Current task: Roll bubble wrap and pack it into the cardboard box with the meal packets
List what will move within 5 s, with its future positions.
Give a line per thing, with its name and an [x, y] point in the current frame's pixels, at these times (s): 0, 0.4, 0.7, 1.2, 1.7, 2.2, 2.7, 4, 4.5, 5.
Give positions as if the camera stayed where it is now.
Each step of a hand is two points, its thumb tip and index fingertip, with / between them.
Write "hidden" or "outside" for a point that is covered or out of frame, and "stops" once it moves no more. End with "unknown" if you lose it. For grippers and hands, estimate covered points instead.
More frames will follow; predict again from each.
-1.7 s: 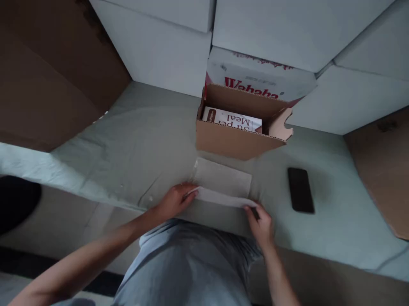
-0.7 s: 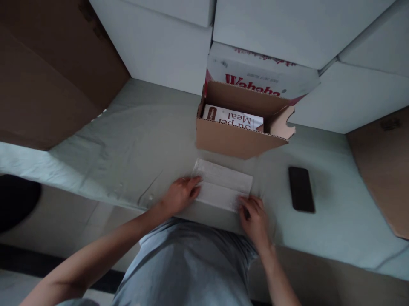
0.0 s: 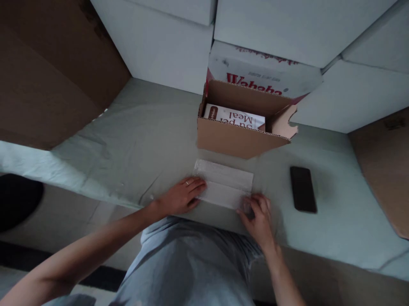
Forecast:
bubble wrap sheet: [223, 185] [223, 184] [223, 182] [220, 183] [204, 191] [203, 190] [201, 183] [209, 187] [222, 201] [246, 169]
left hand: [200, 201]/[208, 187] [199, 192]/[203, 181] [198, 175]/[194, 179] [210, 190]/[215, 176] [204, 204]/[220, 192] [202, 198]/[205, 191] [196, 188]/[204, 177] [214, 194]/[204, 170] [219, 203]/[228, 173] [232, 136]/[250, 115]
right hand: [239, 210]/[241, 199] [250, 202]/[246, 195] [249, 194]/[258, 181] [243, 192]/[239, 184] [231, 212]/[225, 196] [215, 216]/[207, 206] [210, 199]/[207, 187] [218, 191]/[217, 185] [235, 205]/[231, 186] unknown

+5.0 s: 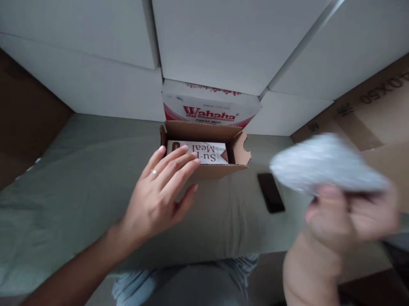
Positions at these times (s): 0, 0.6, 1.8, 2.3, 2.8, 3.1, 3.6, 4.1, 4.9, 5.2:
bubble wrap sheet: [218, 197] [234, 158] [230, 153] [239, 166] [247, 178] [232, 155] [229, 156] [230, 155] [236, 191] [211, 251]
open brown cardboard box: [203, 150] [203, 150] [203, 150] [212, 166] [219, 179] [205, 154] stops
white Su-per Meal carton: [199, 153] [199, 153] [199, 153] [204, 168] [209, 181] [198, 155] stops
left hand: [193, 184]/[204, 164] [203, 178]/[196, 177] [167, 171]/[145, 139] unknown

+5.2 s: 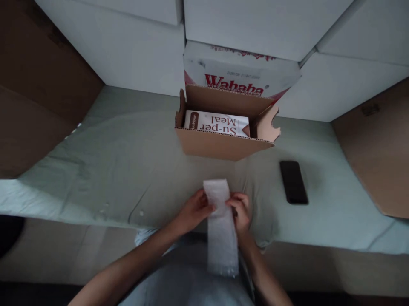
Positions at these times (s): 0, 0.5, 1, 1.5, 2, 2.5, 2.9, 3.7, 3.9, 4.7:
bubble wrap sheet: [221, 226] [220, 208] [210, 200] [212, 197] [216, 200] [213, 198] [213, 191] [214, 185] stops
left hand: [215, 200]/[214, 193] [217, 197]/[216, 189] [200, 185]/[198, 183] [195, 192]/[201, 178] [208, 212]/[209, 186] [187, 215]/[202, 207] [195, 214]/[202, 208] [191, 191]/[190, 181] [192, 196]/[191, 183] [189, 188]/[190, 188]
right hand: [229, 205]/[224, 201] [214, 210]/[215, 193] [221, 202]/[239, 180] [215, 207]/[214, 187] [228, 200]/[233, 181] [224, 205]/[229, 184] [237, 231]/[234, 198] [235, 202]/[231, 194] [235, 201]/[231, 194] [243, 198]/[239, 194]

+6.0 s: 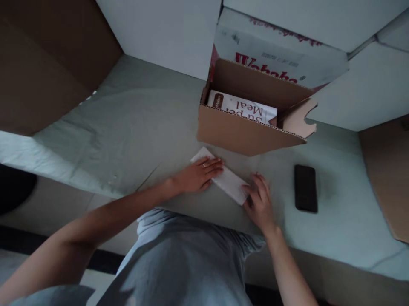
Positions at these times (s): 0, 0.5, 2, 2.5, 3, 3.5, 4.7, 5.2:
bubble wrap sheet: [222, 176] [206, 181] [208, 172] [208, 177] [264, 181] [294, 114] [275, 146] [274, 150]
open brown cardboard box: [252, 113] [252, 113] [252, 113] [252, 113] [252, 113] [252, 113] [243, 137] [241, 140]
white Su-per Meal carton: [242, 109] [242, 109] [242, 109] [242, 109] [242, 109] [242, 109] [232, 137] [229, 138]
left hand: [211, 183]/[224, 171] [205, 205]/[214, 189] [205, 171]/[205, 160] [213, 186]/[204, 158] [211, 197]/[215, 167] [193, 185]/[200, 171] unknown
right hand: [246, 196]/[240, 187] [215, 213]/[206, 201] [216, 171]/[213, 159] [220, 177]/[217, 170] [277, 188]/[286, 165] [293, 111]/[304, 109] [257, 172]/[252, 164] unknown

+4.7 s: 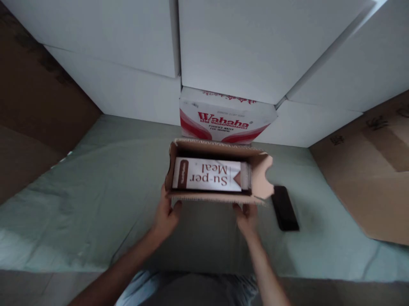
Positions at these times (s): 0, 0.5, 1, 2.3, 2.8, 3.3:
bubble wrap sheet: [245, 176] [244, 181] [242, 187] [241, 165] [247, 165] hidden
open brown cardboard box: [217, 173] [214, 178] [210, 186] [212, 170] stops
white Su-per Meal carton: [207, 175] [204, 180] [199, 185] [203, 171] stops

